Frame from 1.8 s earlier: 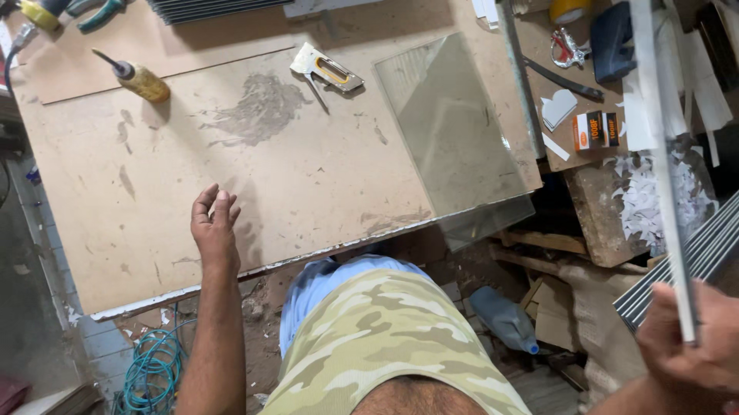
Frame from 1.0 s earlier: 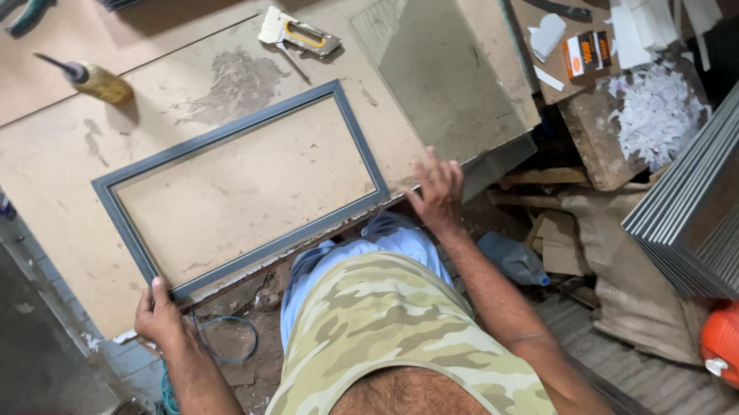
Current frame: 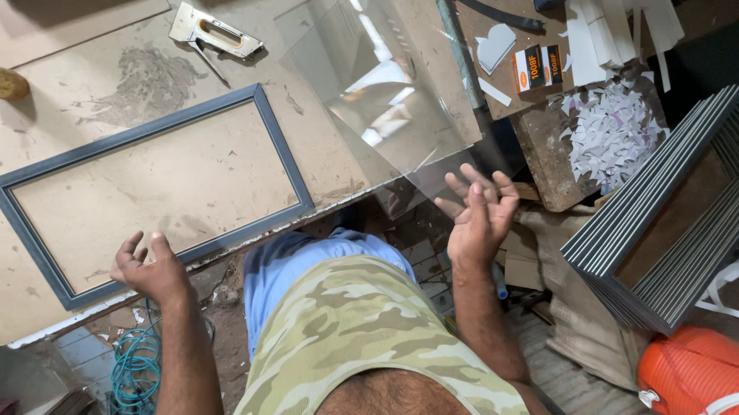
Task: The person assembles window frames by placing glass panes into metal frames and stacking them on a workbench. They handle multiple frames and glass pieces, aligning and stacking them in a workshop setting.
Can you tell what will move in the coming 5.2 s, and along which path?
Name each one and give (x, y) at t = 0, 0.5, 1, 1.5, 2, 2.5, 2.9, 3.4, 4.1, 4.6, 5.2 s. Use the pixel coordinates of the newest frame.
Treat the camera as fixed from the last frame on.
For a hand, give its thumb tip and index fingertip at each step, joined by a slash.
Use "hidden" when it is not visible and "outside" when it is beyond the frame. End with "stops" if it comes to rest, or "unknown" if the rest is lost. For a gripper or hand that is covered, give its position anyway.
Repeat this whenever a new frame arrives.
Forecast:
grey rectangular frame: (150, 194) (150, 194) (150, 194) (150, 194) (150, 194) (174, 188) (170, 188) stops
clear glass pane: (393, 98) (251, 152) (153, 197) (155, 196) (160, 195) (178, 187) (173, 188) (171, 188) (168, 193) stops
grey rectangular frame: hidden hidden hidden hidden hidden hidden hidden hidden hidden (707, 250) (722, 239)
left hand: (157, 236)/(139, 235) (73, 238)/(68, 215) (57, 281)/(28, 261) (71, 275)/(38, 258) (76, 277)/(18, 260) (62, 294)/(50, 287) (51, 292)/(43, 287) (31, 230)/outside (148, 223)/(98, 191) (271, 238)/(248, 207) (308, 218)/(285, 199)
right hand: (479, 192)/(495, 178) (424, 195)/(434, 163) (274, 193)/(274, 165) (276, 193)/(269, 164) (271, 194)/(270, 165) (299, 204)/(305, 191) (285, 200)/(294, 191) (260, 205)/(276, 174) (271, 225)/(278, 178) (487, 228)/(522, 216) (626, 250)/(638, 251)

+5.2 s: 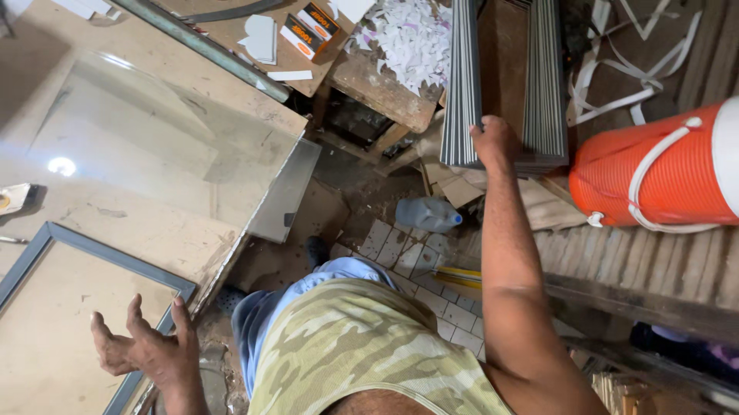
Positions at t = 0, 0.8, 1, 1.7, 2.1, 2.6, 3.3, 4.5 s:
grey rectangular frame: (517, 69) outside outside outside (13, 400) (31, 393) stops
clear glass pane: (179, 150) (179, 150) (179, 150) (179, 150) (179, 150) (179, 150) (193, 162) (18, 398)
left hand: (178, 304)/(139, 306) outside outside outside outside outside outside outside
right hand: (474, 126)/(485, 120) (164, 320)/(145, 293) (125, 370)/(95, 359) (162, 327)/(144, 297) (170, 310)/(154, 293) (287, 204)/(302, 201) (315, 197)/(313, 200) (118, 304)/(107, 276)

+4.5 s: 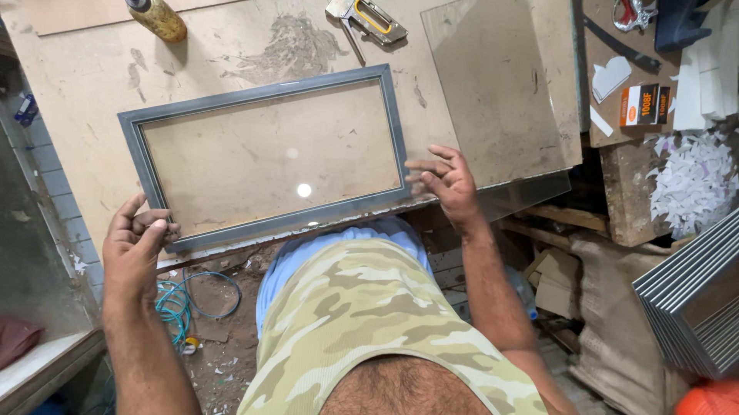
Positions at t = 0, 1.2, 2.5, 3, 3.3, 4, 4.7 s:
grey rectangular frame: (268, 159) (268, 159) (268, 159) (273, 154) (275, 158) (278, 153) (280, 150)
clear glass pane: (291, 159) (271, 158) (273, 154) (273, 154) (275, 158) (280, 153) (282, 150)
left hand: (162, 221)/(144, 195) (181, 218)/(152, 193) (180, 212)/(134, 192) (166, 231)/(153, 224) (170, 231)/(155, 227) (178, 186)/(130, 150) (143, 129)/(137, 117)
right hand: (426, 174)/(432, 149) (390, 165)/(393, 141) (385, 167)/(396, 141) (398, 182)/(407, 170) stops

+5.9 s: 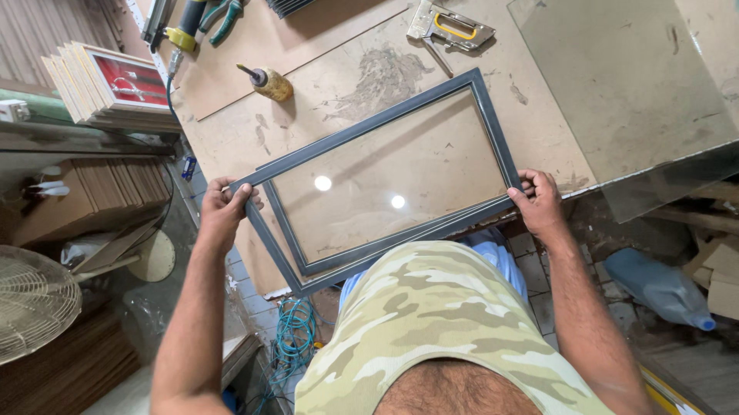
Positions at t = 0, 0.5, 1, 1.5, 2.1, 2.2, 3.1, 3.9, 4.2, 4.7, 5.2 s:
grey rectangular frame: (379, 182) (384, 187) (383, 187) (367, 200) (340, 214) (345, 216) (357, 207) (376, 189) (377, 187) (384, 189) (388, 185)
clear glass pane: (379, 182) (384, 187) (383, 187) (366, 201) (342, 212) (347, 214) (360, 201) (379, 189) (379, 187) (384, 188) (389, 184)
left hand: (245, 186)/(238, 182) (250, 194)/(253, 188) (245, 194)/(247, 190) (218, 193)/(222, 177) (219, 203)/(204, 165) (234, 204)/(213, 165) (287, 227)/(292, 196) (309, 232)/(293, 219) (314, 233)/(293, 217) (318, 232)/(293, 218) (315, 249)/(286, 238)
right hand: (511, 191)/(519, 175) (511, 191)/(517, 175) (513, 191)/(519, 177) (468, 187)/(477, 158) (291, 279)/(270, 265) (294, 277)/(278, 261) unknown

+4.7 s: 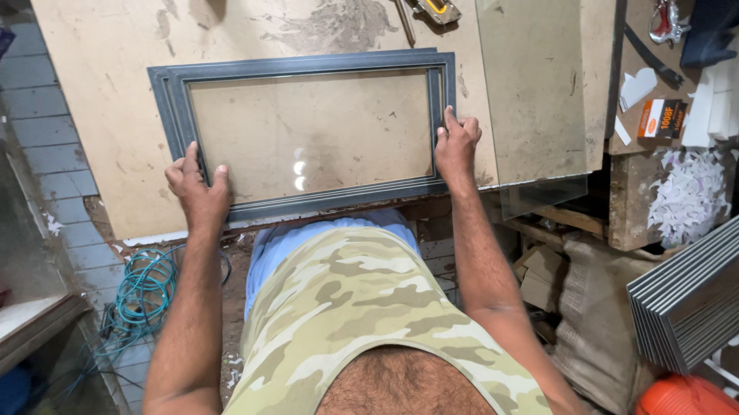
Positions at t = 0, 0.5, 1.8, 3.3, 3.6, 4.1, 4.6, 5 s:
grey rectangular frame: (318, 138) (324, 134) (326, 143) (357, 171) (374, 176) (380, 172) (388, 171) (385, 165)
clear glass pane: (318, 138) (326, 133) (329, 143) (353, 167) (370, 171) (375, 167) (384, 167) (381, 161)
left hand: (223, 170)/(193, 145) (216, 189)/(178, 167) (205, 208)/(201, 195) (327, 283)/(330, 273) (350, 284)/(345, 275) (361, 286)/(358, 276) (371, 288)/(366, 277) (376, 286)/(374, 277)
right hand: (441, 132)/(448, 108) (447, 155)/(462, 140) (450, 175)/(451, 162) (438, 253)/(432, 226) (450, 251)/(447, 228) (465, 246)/(460, 224) (476, 245)/(469, 221) (478, 241)/(473, 218)

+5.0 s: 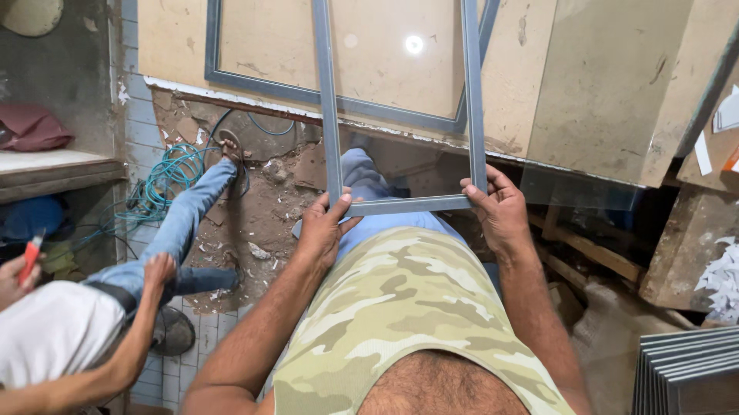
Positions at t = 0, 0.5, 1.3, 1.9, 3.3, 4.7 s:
grey rectangular frame: (401, 75) (483, 70) (428, 71) (342, 45) (338, 19) (338, 19)
clear glass pane: (401, 75) (483, 70) (428, 71) (342, 45) (338, 19) (338, 19)
left hand: (347, 198)/(350, 193) (468, 209)/(462, 217) (260, 65)/(254, 50) (219, 76)/(200, 53) (339, 118)/(320, 56) outside
right hand: (471, 190)/(477, 168) (489, 211)/(500, 195) (516, 182)/(544, 155) (448, 119)/(487, 91) (669, 320)/(722, 350) (536, 176)/(534, 154)

